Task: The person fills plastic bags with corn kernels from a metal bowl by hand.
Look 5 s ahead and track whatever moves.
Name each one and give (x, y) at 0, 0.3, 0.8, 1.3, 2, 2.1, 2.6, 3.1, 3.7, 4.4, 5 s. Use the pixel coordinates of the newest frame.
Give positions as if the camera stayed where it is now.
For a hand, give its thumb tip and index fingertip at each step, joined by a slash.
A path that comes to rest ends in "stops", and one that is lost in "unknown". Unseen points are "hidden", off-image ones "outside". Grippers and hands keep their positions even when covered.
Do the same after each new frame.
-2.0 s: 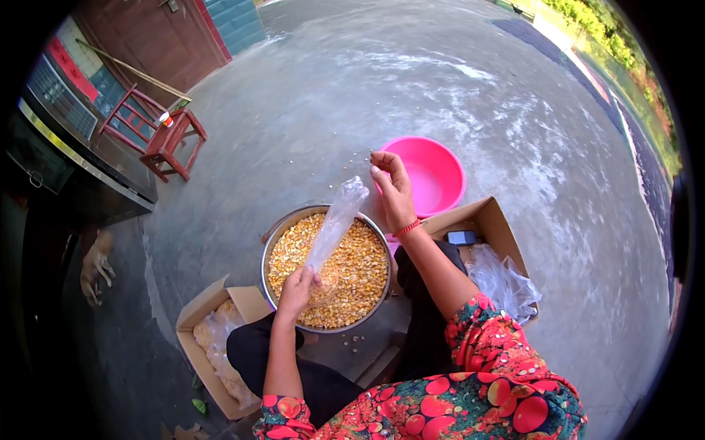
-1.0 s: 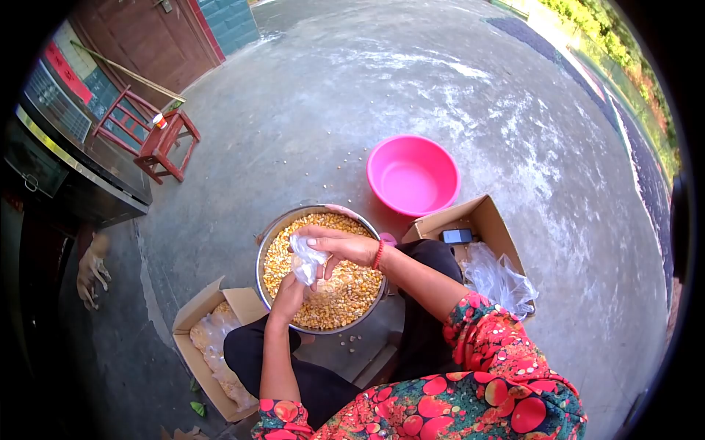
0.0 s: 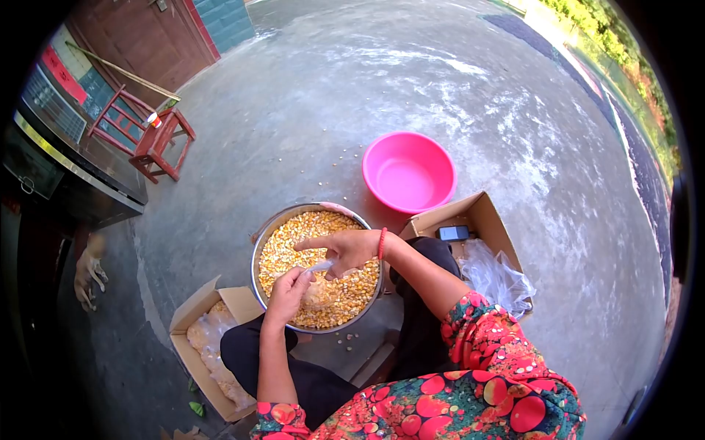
knotted clear plastic bag of corn: (317, 286) (312, 280) (266, 290) (182, 346) (216, 346) stops
clear plastic bag with handles: hidden hidden hidden hidden hidden hidden hidden hidden hidden (497, 275) (512, 260)
left hand: (310, 274)/(315, 280) (311, 268)/(313, 274) (246, 260)/(256, 265) (144, 333)/(152, 329) (240, 352)/(226, 341) (249, 352)/(235, 338) (275, 371)/(265, 361) (277, 384)/(272, 372) (275, 364)/(270, 359) (271, 370)/(266, 366) (268, 377)/(263, 374)
right hand: (330, 275)/(296, 243) (326, 263)/(300, 253) (318, 238)/(312, 228) (319, 246)/(313, 243) (319, 262)/(314, 260) (319, 262)/(314, 260) (324, 265)/(319, 263) (332, 279)/(327, 275) (345, 274)/(337, 270) (504, 279)/(503, 272) (525, 255)/(529, 241)

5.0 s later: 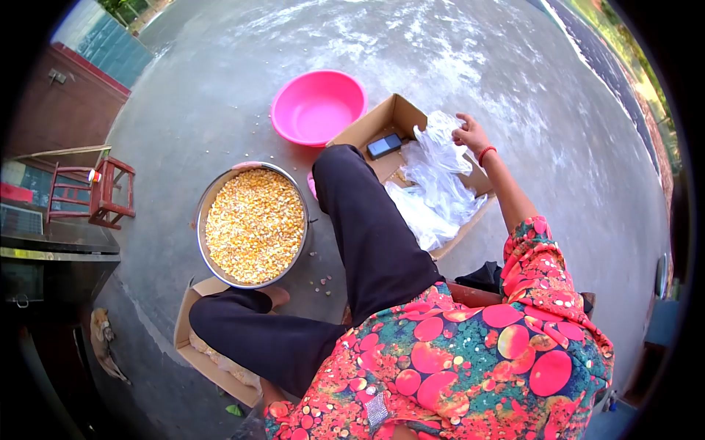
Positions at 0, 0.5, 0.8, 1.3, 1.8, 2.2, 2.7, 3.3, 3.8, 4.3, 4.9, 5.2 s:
clear plastic bag with handles: (443, 143) (236, 143) (210, 231) (212, 224) (218, 230) (207, 234) (211, 224) (214, 229) (216, 216) (220, 220) (225, 215) (222, 224)
left hand: (262, 350)/(259, 349) (156, 301)/(140, 295) (173, 231)/(156, 225) (182, 234)/(183, 231) (189, 238)/(185, 230) (197, 237)/(197, 235) (177, 244)/(176, 235) (175, 238)/(180, 233) (190, 235)/(188, 229) (186, 234)/(195, 231) (196, 231)/(195, 230) (198, 234)/(196, 232)
right hand: (454, 133)/(454, 118) (275, 143)/(260, 141) (234, 213)/(226, 218) (216, 192)/(215, 182) (226, 189)/(219, 189) (212, 221)/(197, 220) (247, 214)/(232, 198) (247, 229)/(237, 219) (222, 255)/(222, 257) (245, 264)/(237, 261) (231, 263)/(240, 265) (216, 233)/(224, 239)

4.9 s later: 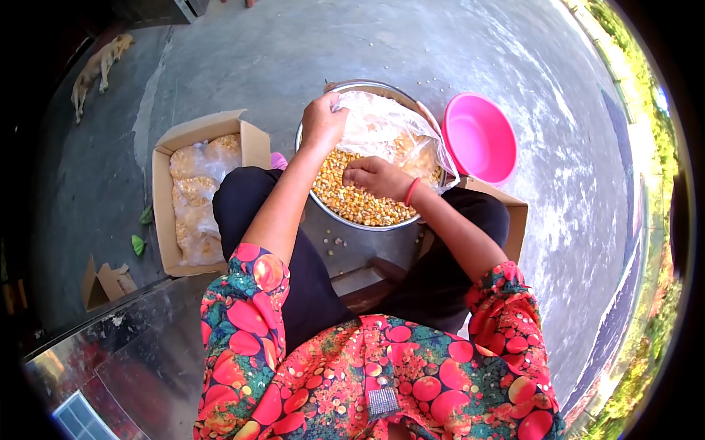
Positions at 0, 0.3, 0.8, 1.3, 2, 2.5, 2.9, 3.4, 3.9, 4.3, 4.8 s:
clear plastic bag with handles: (386, 132) (377, 135) (378, 127) (383, 132) (380, 136) (378, 128) (370, 135) (379, 135) (378, 136) (377, 134) (368, 137)
left hand: (346, 106)/(341, 101) (347, 111)/(343, 105) (352, 114)/(344, 84) (334, 109)/(331, 86) (334, 130)/(329, 97) (332, 129)/(327, 95) (332, 128)/(329, 92) (333, 110)/(347, 104) (338, 125)/(337, 106) (325, 128)/(335, 100) (328, 130)/(334, 100)
right hand: (347, 174)/(348, 182) (374, 140)/(372, 152) (390, 126)/(386, 109) (355, 189)/(350, 190) (367, 189)/(367, 185) (363, 159)/(360, 167) (361, 126)/(356, 118) (352, 201)/(340, 198) (362, 196)/(363, 188) (354, 180)/(354, 185) (360, 115)/(350, 115)

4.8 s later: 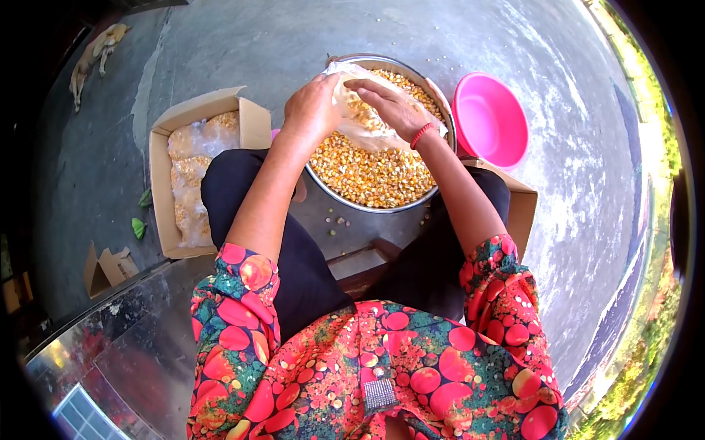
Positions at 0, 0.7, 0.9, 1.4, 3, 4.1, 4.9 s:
clear plastic bag with handles: (372, 113) (383, 113) (383, 112) (383, 112) (384, 114) (379, 105) (393, 108)
right hand: (364, 90)/(353, 89) (351, 176)/(338, 160) (361, 181)/(355, 172) (353, 165)/(360, 164) (362, 172)/(369, 170) (412, 95)/(407, 80) (375, 140)/(364, 120)

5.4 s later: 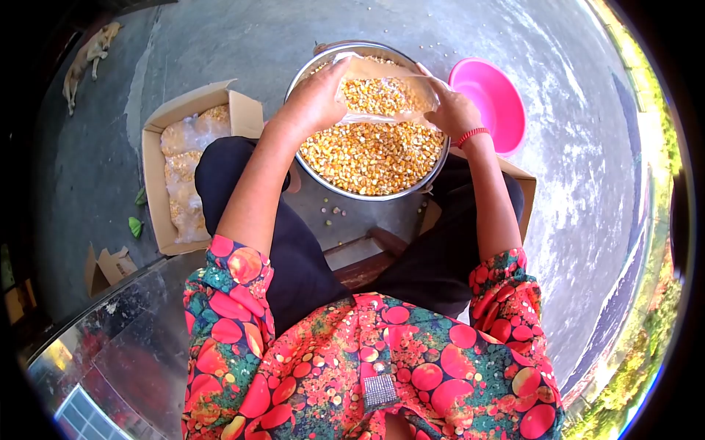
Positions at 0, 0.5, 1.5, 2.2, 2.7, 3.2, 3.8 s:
right hand: (430, 105)/(427, 78) (390, 142)/(396, 134) (373, 87)/(370, 93) (355, 157)/(353, 144) (357, 150)/(354, 156) (382, 94)/(373, 99) (343, 146)/(332, 140)

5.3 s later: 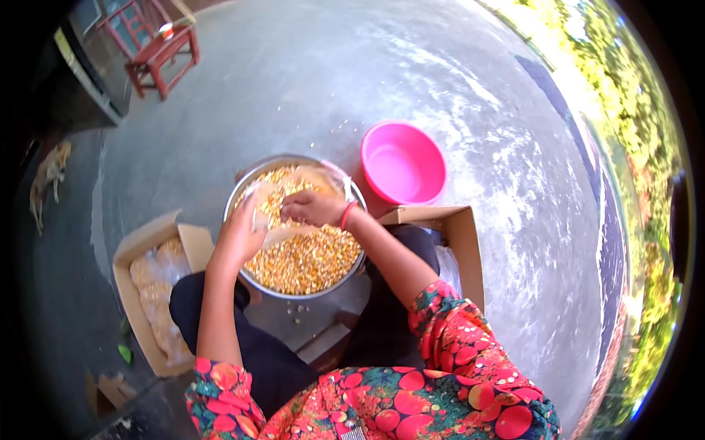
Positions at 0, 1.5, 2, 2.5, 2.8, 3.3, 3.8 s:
left hand: (259, 226)/(254, 188) (270, 229)/(263, 190) (268, 227)/(255, 189) (250, 219)/(248, 179) (246, 217)/(234, 175) (247, 204)/(239, 200) (237, 200)/(236, 206)
right hand: (284, 214)/(284, 221) (296, 228)/(295, 226) (306, 224)/(305, 222) (316, 195)/(309, 183) (319, 187)/(311, 161) (322, 172)/(316, 163) (264, 202)/(262, 201)

